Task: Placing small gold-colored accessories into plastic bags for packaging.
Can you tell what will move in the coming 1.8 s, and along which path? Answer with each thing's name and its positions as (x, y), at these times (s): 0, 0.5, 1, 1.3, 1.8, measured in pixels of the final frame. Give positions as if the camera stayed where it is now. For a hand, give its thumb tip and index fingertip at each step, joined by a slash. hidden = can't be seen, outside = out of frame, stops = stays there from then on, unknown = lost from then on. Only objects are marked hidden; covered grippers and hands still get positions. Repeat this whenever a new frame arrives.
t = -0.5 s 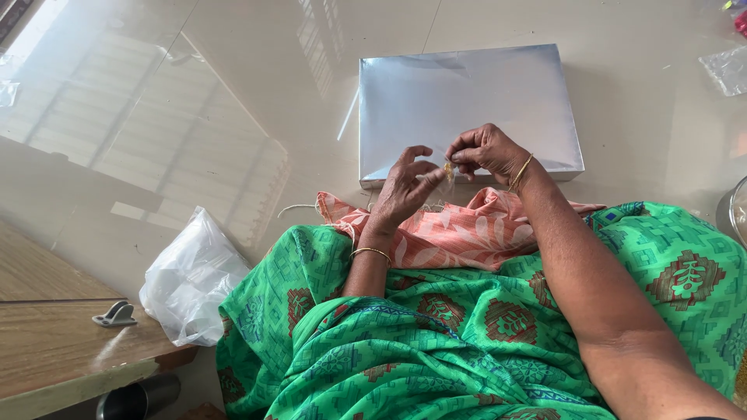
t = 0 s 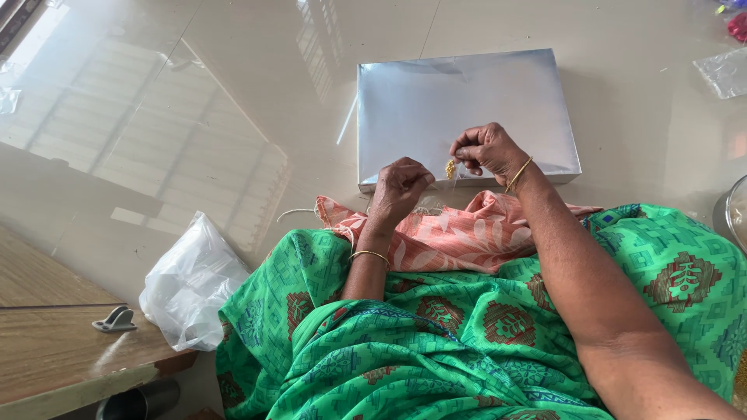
small clear bag of gold accessories: (451, 169) (449, 189) (575, 154) outside outside
left hand: (431, 178)/(431, 176) (437, 196)/(433, 191) (400, 177)/(402, 162) (394, 186)/(396, 181) (373, 190)/(374, 189)
right hand: (455, 153)/(452, 155) (461, 181)/(457, 173) (601, 153)/(602, 149) outside outside

